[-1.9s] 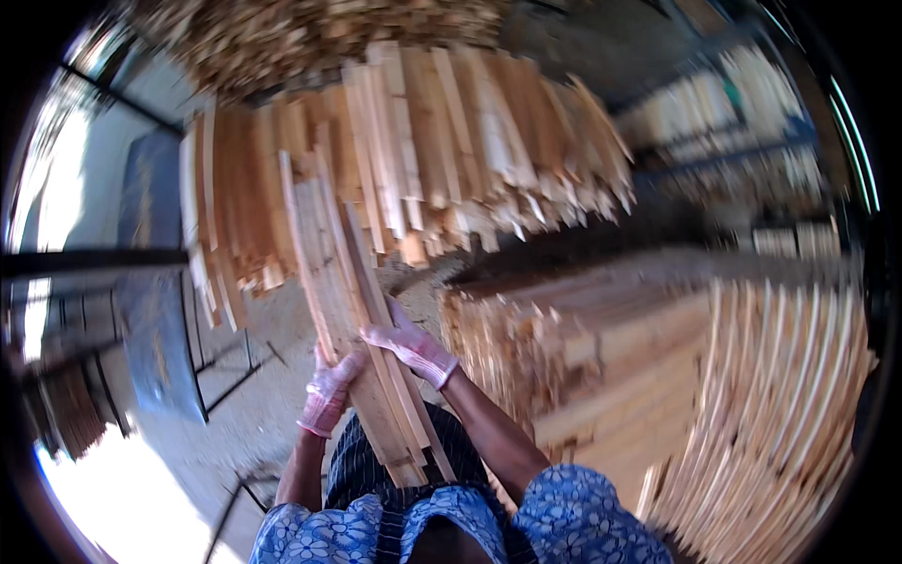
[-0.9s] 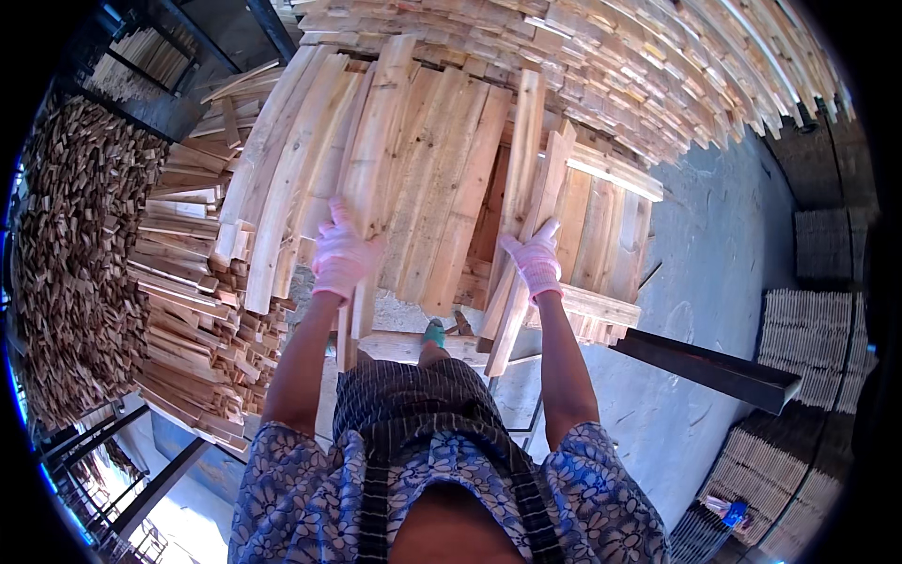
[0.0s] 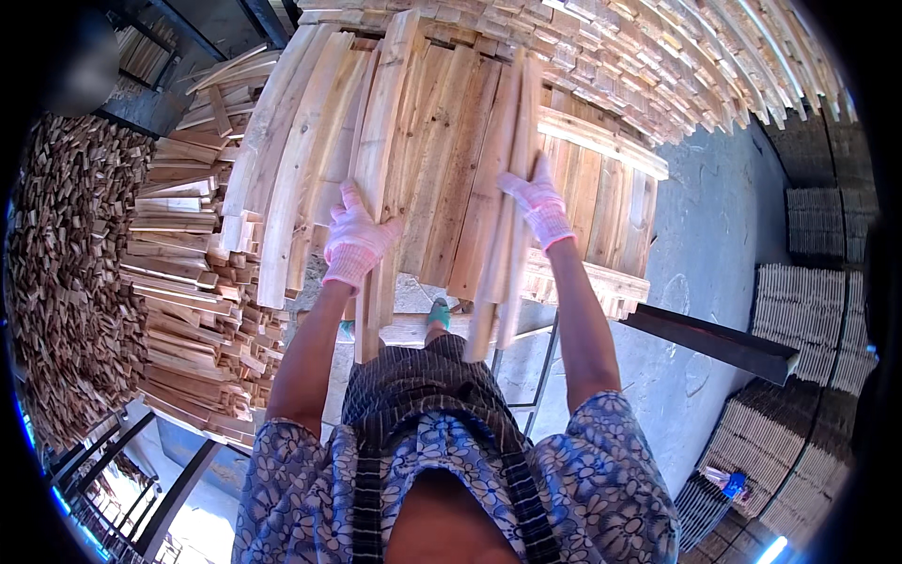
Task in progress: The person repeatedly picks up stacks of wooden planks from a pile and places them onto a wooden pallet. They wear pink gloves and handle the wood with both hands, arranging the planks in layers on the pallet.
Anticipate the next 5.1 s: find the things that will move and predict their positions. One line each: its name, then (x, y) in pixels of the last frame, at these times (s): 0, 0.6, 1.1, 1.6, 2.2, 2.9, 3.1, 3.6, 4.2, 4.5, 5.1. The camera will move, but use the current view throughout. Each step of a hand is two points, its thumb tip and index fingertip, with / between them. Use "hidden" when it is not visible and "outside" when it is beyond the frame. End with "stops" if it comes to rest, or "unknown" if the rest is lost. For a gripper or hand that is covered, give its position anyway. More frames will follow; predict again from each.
bundle of wooden planks: (378, 183) (380, 183) (368, 188) (359, 169) (334, 177) (309, 181) (264, 155) (355, 155) hidden hidden hidden
narrow wooden slats: hidden hidden hidden hidden hidden hidden hidden hidden (350, 168) (262, 241) (284, 347)
narrow wooden slats: hidden hidden hidden hidden hidden hidden hidden (442, 184) (443, 183) (364, 183) (346, 171)
left hand: (391, 223)/(336, 184) (399, 226)/(341, 187) (348, 204)/(339, 185) (351, 221)/(339, 199) (348, 261)/(327, 218) (330, 266)/(303, 221) (293, 273)/(265, 230) (362, 232)/(347, 196) (343, 200)/(313, 164) (278, 284)/(267, 256) (272, 346)/(286, 335)
right hand: (501, 181)/(537, 158) (502, 167)/(544, 163) (364, 175)/(422, 146) (556, 217)/(596, 184) (533, 264)/(578, 233) (449, 185)/(496, 148) (351, 179)/(375, 138) (568, 205)/(588, 179) (450, 173)/(476, 150) (360, 155)/(385, 121) (332, 156)/(335, 106)

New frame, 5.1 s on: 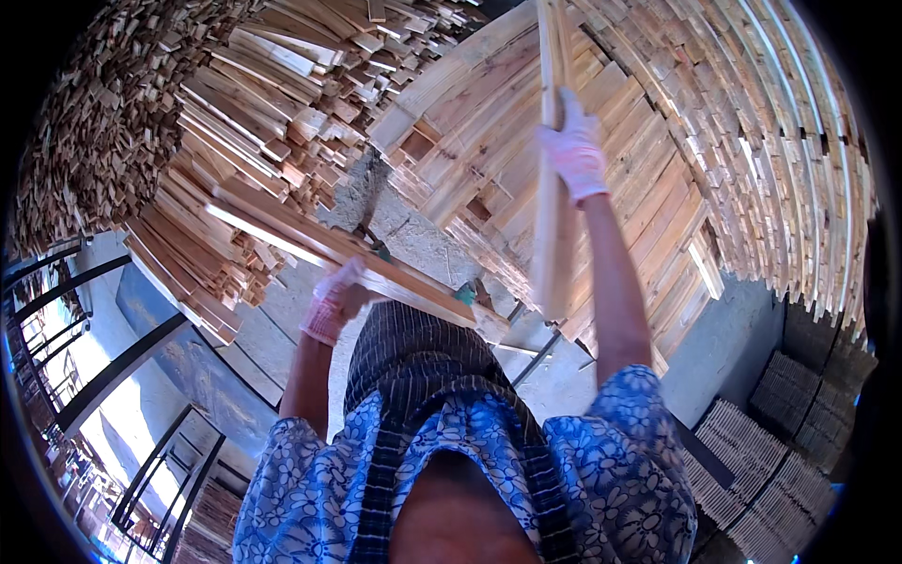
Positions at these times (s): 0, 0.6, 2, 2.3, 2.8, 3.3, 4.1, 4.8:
bundle of wooden planks: hidden hidden hidden hidden hidden hidden (256, 109) (246, 134)
narrow wooden slats: (352, 265) (434, 219) (498, 308) (529, 274) (515, 174) stops
narrow wooden slats: (557, 155) (573, 51) (631, 89) stops
left hand: (352, 262)/(367, 256) (447, 241)/(458, 241) (507, 307)/(511, 302) (546, 282)/(546, 278) (521, 246)/(516, 219) (352, 338)/(351, 336) (276, 128)/(248, 144) (258, 143)/(249, 162)
right hand: (536, 127)/(564, 88) (619, 110)/(612, 73) (640, 277)/(659, 266) (650, 258)/(669, 247) (549, 251)/(565, 206) (563, 223)/(572, 187) (311, 102)/(331, 87) (288, 118)/(302, 127)

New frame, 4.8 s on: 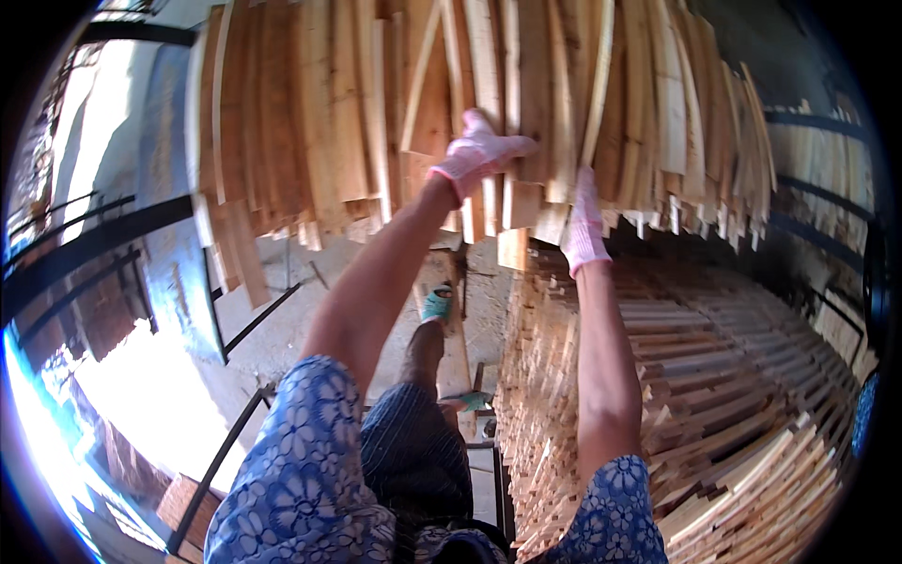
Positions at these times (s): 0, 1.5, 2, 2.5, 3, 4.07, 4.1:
bundle of wooden planks: (524, 106) (667, 452) (669, 560) hidden hidden hidden hidden
left hand: (530, 148)/(477, 129) (533, 545)/(520, 390) outside/(695, 530) (625, 515)/(668, 511) outside/(595, 563) (581, 548)/(609, 549) (584, 548)/(612, 547)
right hand: (587, 172)/(567, 174) (600, 506)/(614, 426) (653, 546)/(655, 526) (576, 563)/(587, 561) (562, 562)/(574, 562) (560, 553)/(572, 556) (565, 553)/(574, 556)

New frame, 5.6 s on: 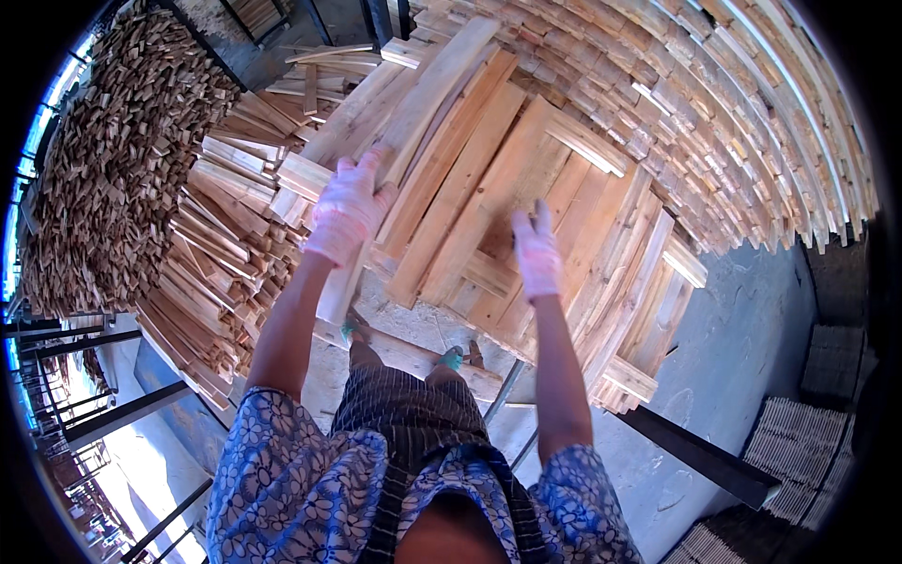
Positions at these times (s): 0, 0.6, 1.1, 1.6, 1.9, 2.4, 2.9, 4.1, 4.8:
wide orange-brown plank: (444, 152) (444, 152) (444, 152) (444, 152) (455, 147) (449, 137) (464, 169) (659, 332) (670, 325)
tan wooden plank: (454, 195) (483, 194) (664, 330) (645, 318) (645, 318) (645, 318) (645, 318) (645, 318) (688, 344)
long pale wooden plank: (395, 155) (373, 160) (378, 145) (393, 150) (404, 113) (404, 108) hidden hidden hidden
left hand: (397, 192)/(386, 149) (360, 223)/(352, 185) (363, 238)/(351, 189) (375, 235)/(355, 180) (381, 182)/(375, 140) (386, 172)/(376, 136) (449, 163)/(441, 132) (558, 297)/(567, 261) (554, 296)/(561, 260)
right hand: (518, 219)/(542, 207) (467, 181)/(519, 182) (663, 319)/(683, 319) (617, 269)/(641, 255) (462, 154)/(481, 152) (457, 145)/(481, 148) (485, 167)/(494, 160) (666, 303)/(675, 292) (678, 325)/(687, 312)

